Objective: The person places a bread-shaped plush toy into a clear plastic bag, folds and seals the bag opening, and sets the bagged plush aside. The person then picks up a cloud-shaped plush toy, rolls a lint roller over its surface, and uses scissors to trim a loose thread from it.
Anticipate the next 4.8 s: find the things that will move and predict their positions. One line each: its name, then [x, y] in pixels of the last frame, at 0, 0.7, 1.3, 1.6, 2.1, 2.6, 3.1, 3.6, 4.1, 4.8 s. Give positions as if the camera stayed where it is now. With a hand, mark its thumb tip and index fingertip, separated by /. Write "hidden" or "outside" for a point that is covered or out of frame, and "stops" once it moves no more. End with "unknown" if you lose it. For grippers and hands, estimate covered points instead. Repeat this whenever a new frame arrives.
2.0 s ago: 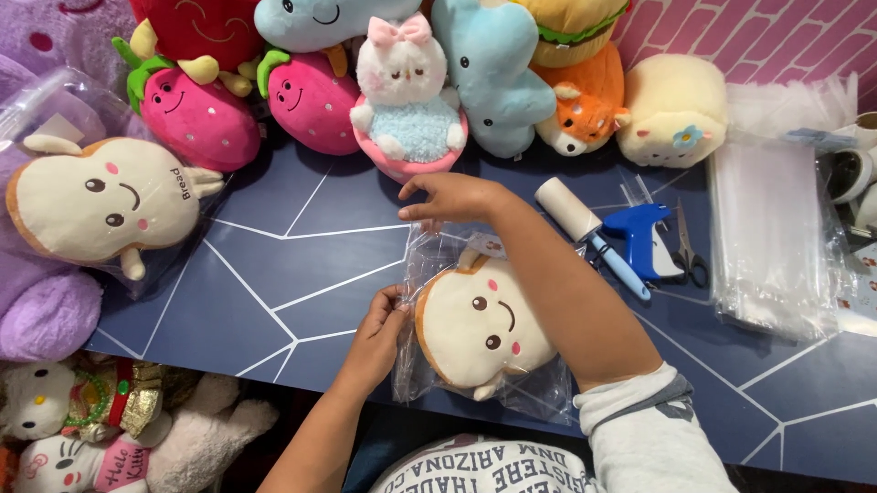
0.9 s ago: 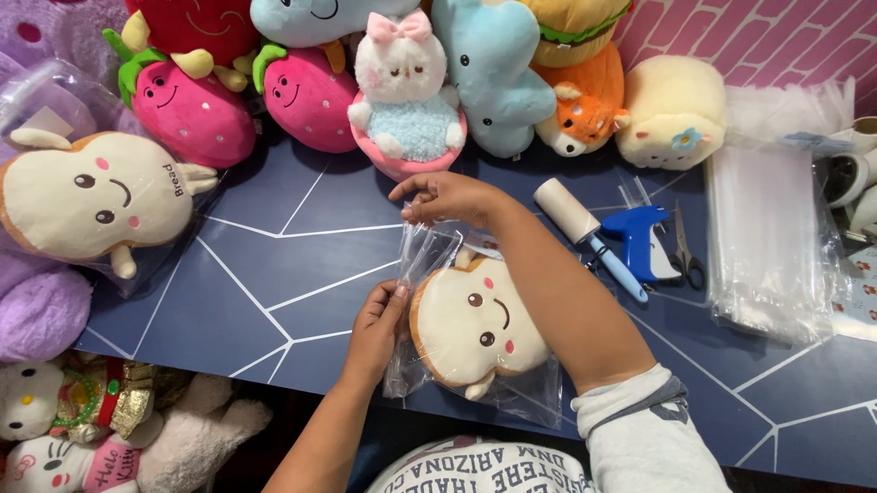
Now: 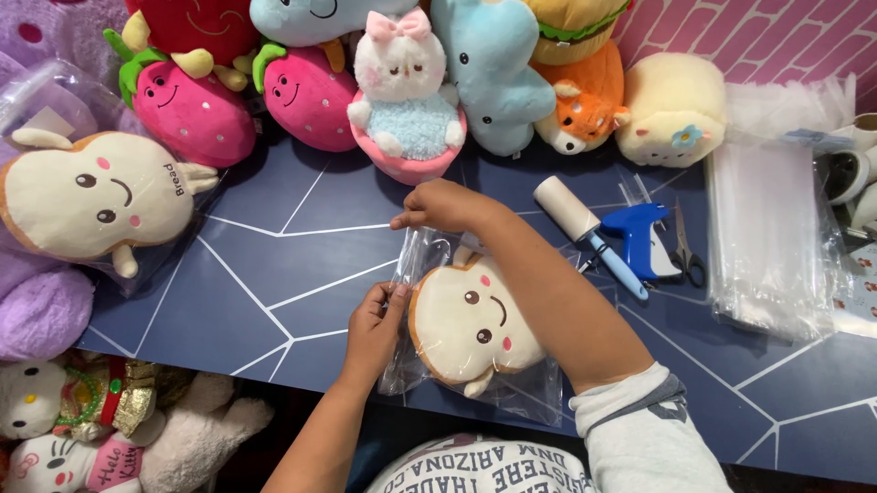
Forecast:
bread plush toy in a clear plastic bag: [474, 318] [466, 317] [470, 286] [480, 286] [477, 285] [475, 282] stops
left hand: [402, 285]/[410, 295] [381, 297]/[387, 300] [457, 363]/[461, 363] [501, 364]/[507, 358] [447, 367]/[458, 363] [441, 377]/[446, 384] [423, 394]/[436, 390] [412, 396]/[416, 392] [403, 394]/[406, 391] [407, 409]/[416, 388]
right hand: [392, 225]/[414, 231] [423, 217]/[416, 194] [554, 355]/[548, 322] [581, 386]/[561, 379] [562, 345]/[558, 339] [572, 343]/[564, 324] [590, 357]/[589, 361] [578, 359]/[588, 346] [578, 359]/[562, 348] [577, 358]/[565, 345]

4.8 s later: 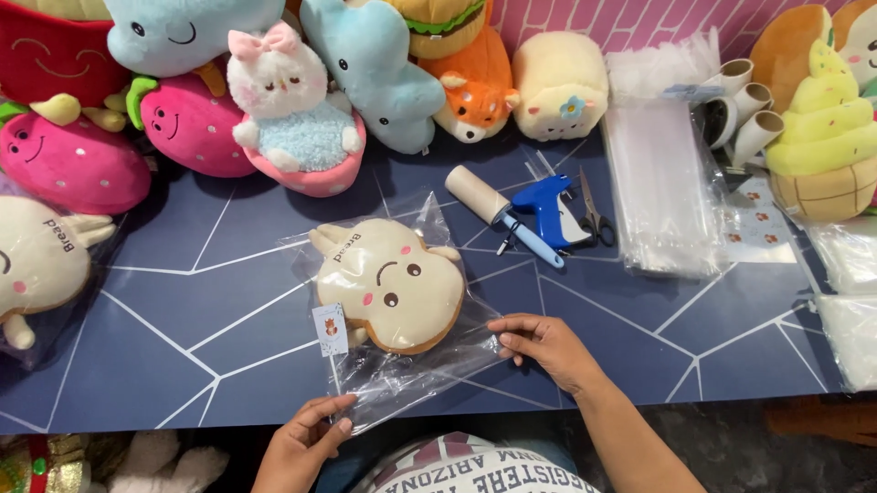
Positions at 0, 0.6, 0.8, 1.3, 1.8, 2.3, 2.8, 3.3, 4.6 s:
left hand: [347, 423]/[356, 400] [349, 413]/[348, 387] [352, 415]/[350, 389] [350, 416]/[350, 394] [345, 414]/[348, 400] [348, 405]/[301, 400] [358, 411]/[301, 371] [364, 416]/[307, 375] [418, 364]/[428, 362]
right hand: [500, 337]/[490, 327] [505, 335]/[492, 321] [505, 335]/[493, 319] [509, 338]/[496, 334] [511, 333]/[501, 332] [498, 327]/[505, 296] [507, 324]/[532, 284] [485, 367]/[466, 361] [450, 335]/[447, 341]

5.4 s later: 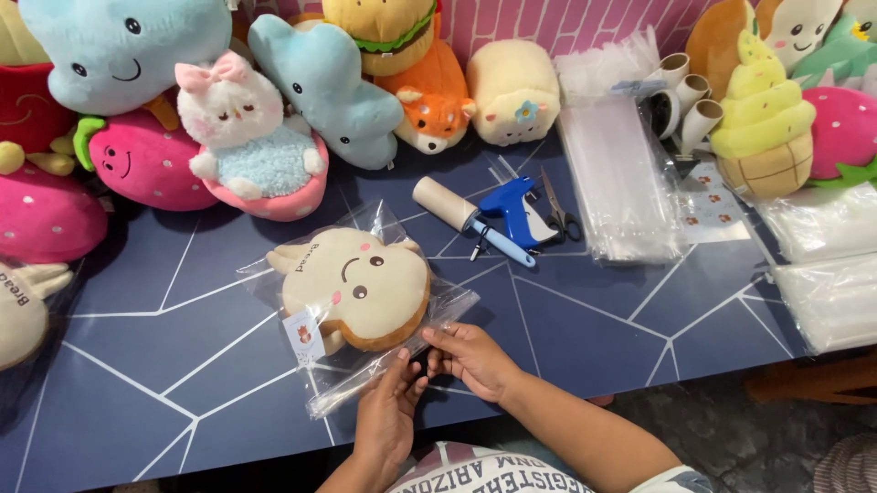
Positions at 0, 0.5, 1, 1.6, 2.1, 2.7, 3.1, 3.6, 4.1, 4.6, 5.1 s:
left hand: [404, 351]/[408, 353] [395, 354]/[402, 352] [396, 356]/[398, 355] [393, 358]/[395, 360] [394, 357]/[398, 360] [397, 356]/[404, 355] [397, 349]/[399, 346] [398, 346]/[398, 355] [391, 337]/[393, 342] [393, 340]/[393, 346] [402, 345]/[401, 350]
right hand: [425, 334]/[427, 343] [673, 240]/[661, 240] [702, 128]/[680, 150] [694, 135]/[693, 140] [684, 159]/[679, 183] [733, 176]/[733, 199] [494, 360]/[502, 356] [411, 359]/[436, 348] [406, 339]/[408, 332] [411, 326]/[406, 316] [422, 325]/[415, 323]

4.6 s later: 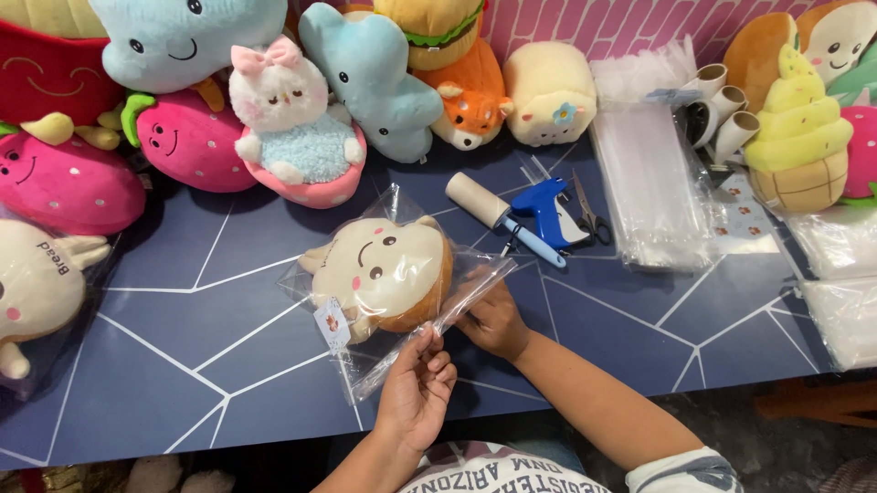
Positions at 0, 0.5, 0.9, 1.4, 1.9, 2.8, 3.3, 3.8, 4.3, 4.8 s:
bread plush toy in a clear plastic bag: [382, 278] [385, 282] [388, 283] [384, 285] [384, 285] [404, 286] [385, 302] [390, 295] [317, 348] [53, 321]
left hand: [428, 329]/[428, 334] [436, 334]/[435, 340] [454, 329]/[451, 337] [449, 333]/[437, 343] [449, 332]/[452, 339] [370, 258]/[340, 233] [341, 328]/[305, 351] [330, 288]/[313, 268] [278, 401]/[272, 365] [85, 359]/outside
right hand: [451, 315]/[444, 305] [459, 315]/[451, 313] [464, 327]/[457, 323] [451, 316]/[471, 329] [487, 293]/[477, 300] [481, 317]/[530, 270] [513, 286]/[538, 248] [454, 322]/[467, 283] [383, 350]/[370, 284] [340, 309]/[329, 266]

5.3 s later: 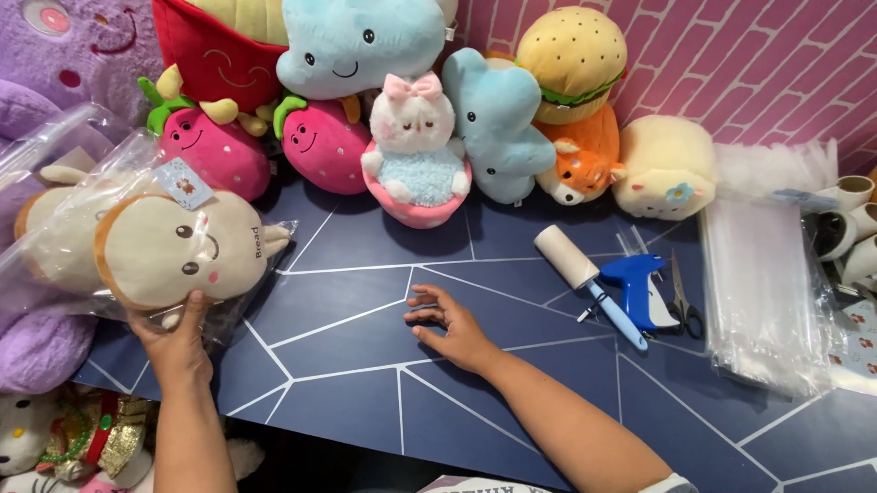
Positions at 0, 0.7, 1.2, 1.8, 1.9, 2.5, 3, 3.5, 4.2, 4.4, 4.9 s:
bread plush toy in a clear plastic bag: [182, 248] [203, 245] stops
empty clear plastic bag: hidden hidden hidden hidden hidden [785, 271] [768, 287] [641, 259] [476, 353] [478, 355] [507, 383]
left hand: [199, 294]/[134, 286] [271, 329]/[210, 338] [496, 322]/[493, 291] [505, 287]/[501, 261] [502, 283]/[499, 258] [503, 285]/[501, 261] [503, 287]/[501, 263] [485, 265]/[499, 234] [439, 271]/[446, 245] [442, 267]/[446, 238] [472, 311]/[458, 272]
right hand: [416, 331]/[413, 291] [424, 341]/[414, 309] [522, 347]/[514, 334] [536, 335]/[527, 327] [537, 333]/[529, 325] [765, 287]/[777, 275] [797, 314]/[806, 295] [609, 351]/[592, 348] [537, 362]/[532, 346] [519, 387]/[517, 369] [553, 342]/[569, 312]

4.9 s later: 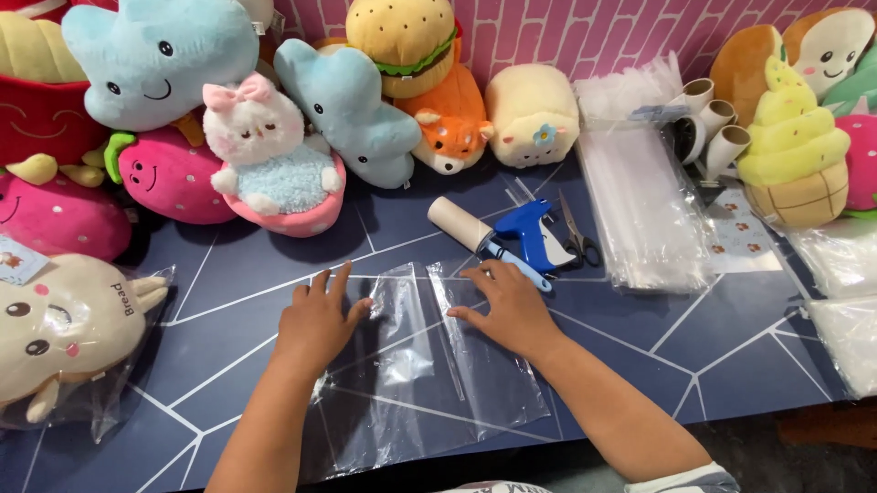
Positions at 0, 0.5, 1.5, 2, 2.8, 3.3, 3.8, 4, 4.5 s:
empty clear plastic bag: [418, 367] [409, 392] [393, 357] [436, 362] [424, 382] [426, 403] [651, 195] [662, 211] [644, 207]
left hand: [368, 306]/[348, 272] [366, 320]/[358, 292] [286, 352]/[273, 331] [367, 345]/[319, 273] [350, 368]/[353, 304] [350, 364]/[371, 345] [330, 325]/[315, 279] [330, 320]/[321, 286] [317, 300]/[305, 283]
right hand: [450, 313]/[462, 279] [441, 450]/[471, 458] [529, 362]/[523, 358] [508, 309]/[521, 279] [538, 363]/[512, 328] [463, 402]/[459, 371] [675, 229]/[699, 190] [681, 215]/[686, 194] [473, 291]/[464, 286]

